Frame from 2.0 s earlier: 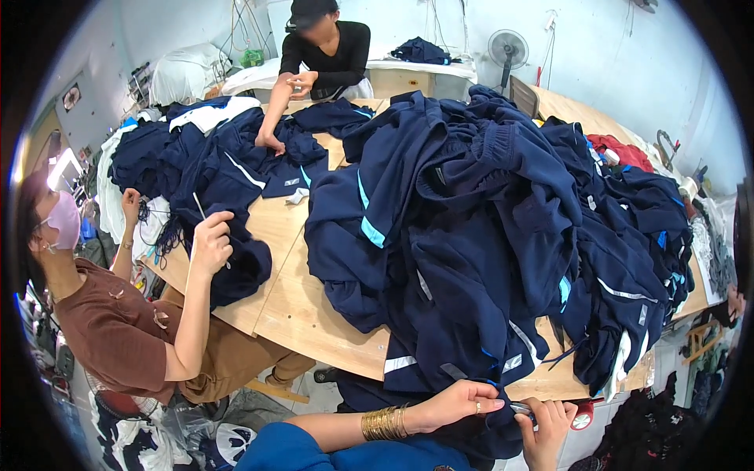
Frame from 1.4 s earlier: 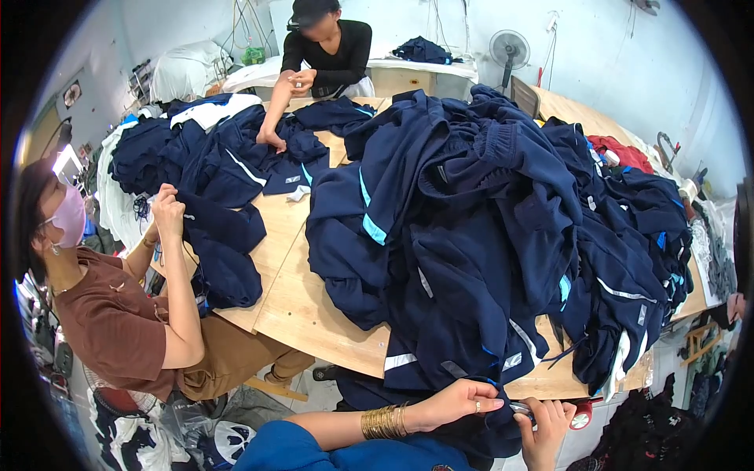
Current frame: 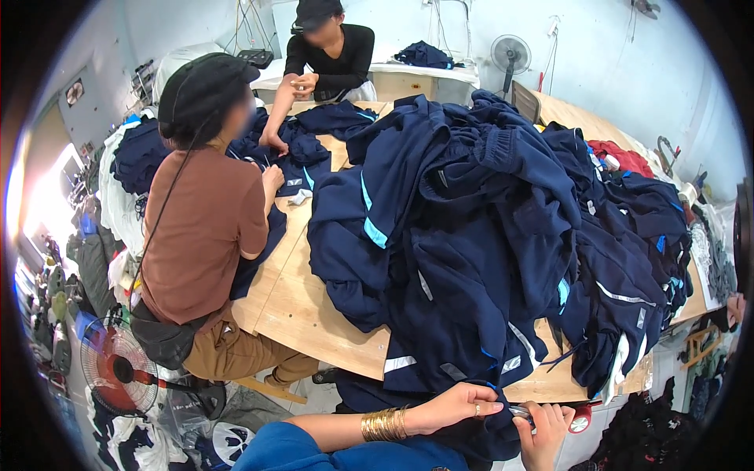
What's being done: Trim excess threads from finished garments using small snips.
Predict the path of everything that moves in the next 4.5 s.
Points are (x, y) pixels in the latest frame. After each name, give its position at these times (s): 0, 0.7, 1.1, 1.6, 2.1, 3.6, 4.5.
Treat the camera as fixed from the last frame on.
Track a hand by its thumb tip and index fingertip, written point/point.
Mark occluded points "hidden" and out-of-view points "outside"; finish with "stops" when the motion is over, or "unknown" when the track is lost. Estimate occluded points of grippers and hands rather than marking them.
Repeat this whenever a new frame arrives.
navy garment with bright blue trim: (485, 436) (486, 435) (486, 437) (485, 435) (484, 436) (511, 422) (512, 422)

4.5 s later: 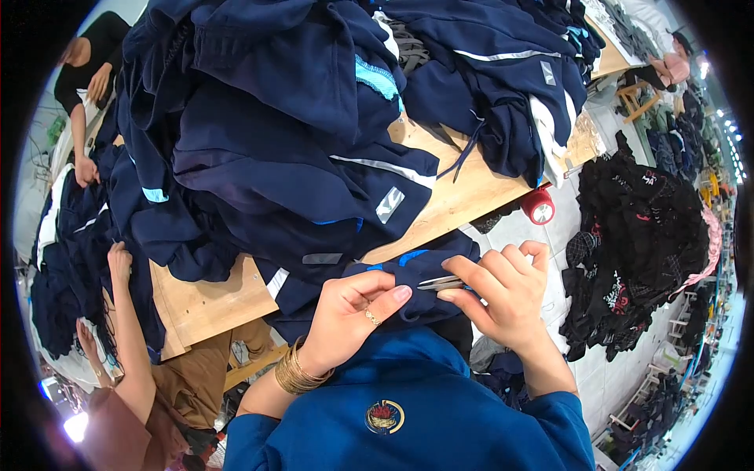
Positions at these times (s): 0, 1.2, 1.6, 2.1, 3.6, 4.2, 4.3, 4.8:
navy garment with bright blue trim: (421, 296) (422, 297) (421, 298) (420, 299) (419, 279) (417, 291) stops

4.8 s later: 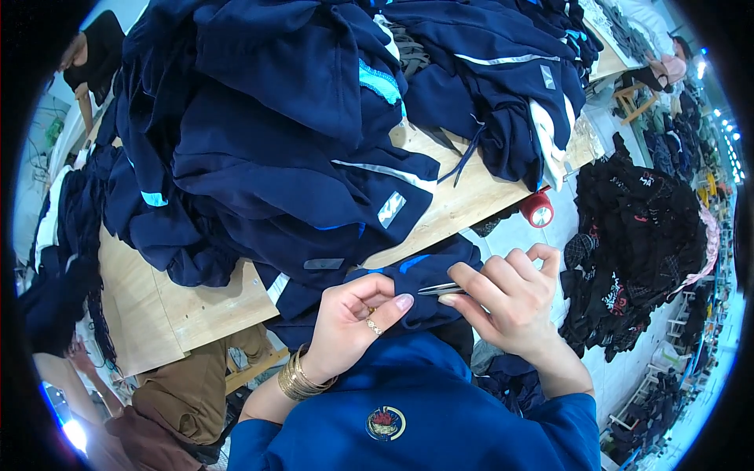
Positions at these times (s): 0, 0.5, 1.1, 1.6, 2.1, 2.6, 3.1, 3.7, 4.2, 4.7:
small blue-handled thread snips: (448, 288) (446, 289) (455, 289) (442, 300) (438, 301) (441, 299) (452, 296) (437, 302) (432, 303) (388, 281)
navy garment with bright blue trim: (421, 299) (422, 299) (419, 291) (421, 292) (421, 292) (421, 290) (418, 289) (419, 291) (415, 291) (381, 328)
left hand: (407, 299)/(403, 304) (408, 300)/(403, 306) (408, 302)/(397, 309) (409, 306)/(399, 312) (409, 309)/(403, 312) (407, 305)/(406, 306) (407, 305)/(404, 308) (407, 310)/(402, 312) (404, 311)/(402, 312) (371, 302)/(370, 301)
right hand: (452, 296)/(464, 275) (452, 293)/(461, 277) (452, 303)/(460, 292) (443, 310)/(467, 305) (447, 311)/(469, 305) (441, 306)/(465, 301) (435, 310)/(449, 303) (446, 311)/(461, 305) (439, 310)/(455, 306) (398, 300)/(404, 291)

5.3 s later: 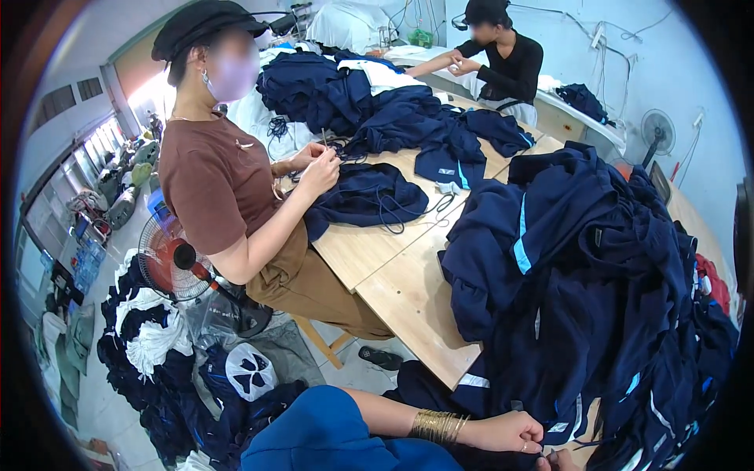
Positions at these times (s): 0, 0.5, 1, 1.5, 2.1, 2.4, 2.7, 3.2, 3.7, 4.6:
small blue-handled thread snips: (548, 452) (548, 454) hidden hidden hidden outside (550, 456) (520, 307) (463, 214) (456, 244)
navy garment with bright blue trim: (495, 460) (496, 462) (493, 461) (492, 463) (494, 462) (490, 463) (492, 468) (453, 416) stops
left hand: (538, 449)/(526, 448) (536, 451)/(525, 452) (533, 447)/(523, 451) (532, 449)/(521, 451) (525, 441)/(520, 442) (525, 450)/(522, 451) (519, 447)/(514, 448) (455, 310)/(461, 306) (414, 225)/(420, 226) (425, 237)/(424, 234)
right hand: (544, 460)/(548, 457) (536, 461)/(536, 464) (533, 462)/(535, 463) (525, 469)/(536, 461) (534, 470)/(555, 450) outside/(547, 461) (529, 454)/(554, 438) (493, 311)/(498, 314) (430, 221)/(433, 221) (436, 233)/(440, 232)

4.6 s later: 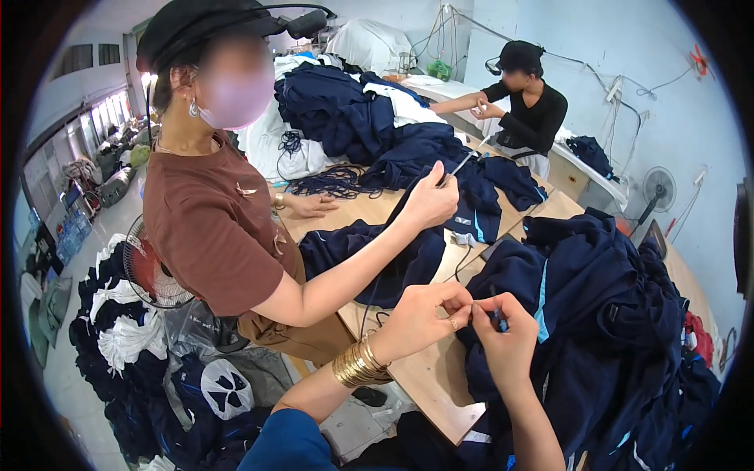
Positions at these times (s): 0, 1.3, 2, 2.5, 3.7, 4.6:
small blue-handled thread snips: (500, 320) (529, 313) (543, 377) outside outside outside
navy garment with bright blue trim: (454, 455) (454, 455) (454, 455) (454, 455) outside outside
left hand: (469, 310)/(467, 305) (484, 327)/(485, 332) (467, 366)/(466, 365) (482, 459)/(482, 458) outside outside
right hand: (481, 308)/(485, 307) (496, 331)/(494, 335) (524, 382)/(524, 378) outside outside outside

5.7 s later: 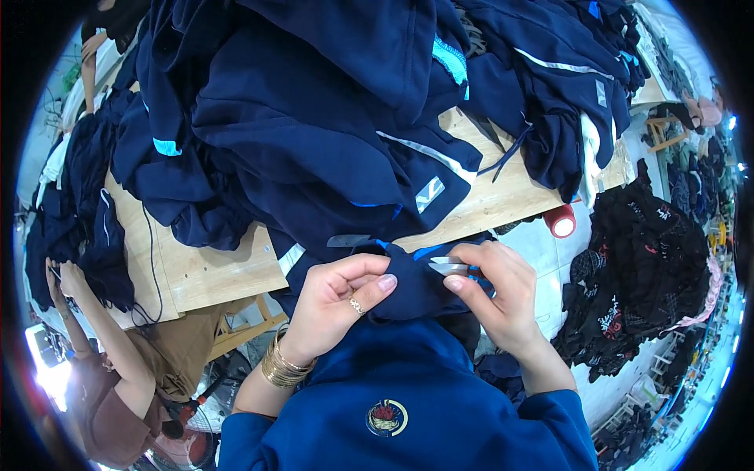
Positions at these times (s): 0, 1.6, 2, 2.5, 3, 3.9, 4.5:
small blue-handled thread snips: (458, 267) (589, 396) (545, 374) (431, 288) (432, 292) stops
navy garment with bright blue trim: (415, 287) (410, 285) (410, 273) (403, 305) stops
left hand: (390, 281)/(399, 270) (380, 283)/(383, 280) (369, 279)/(380, 281) (375, 284)/(382, 293) (380, 290)/(390, 289) (387, 287)/(391, 293) (387, 288)/(393, 292)
right hand: (443, 283)/(457, 260) (562, 459)/(495, 470) (471, 429)/(439, 391) (424, 313)/(432, 264) (434, 308)/(448, 280) (441, 306)/(452, 285) (443, 304)/(453, 286)

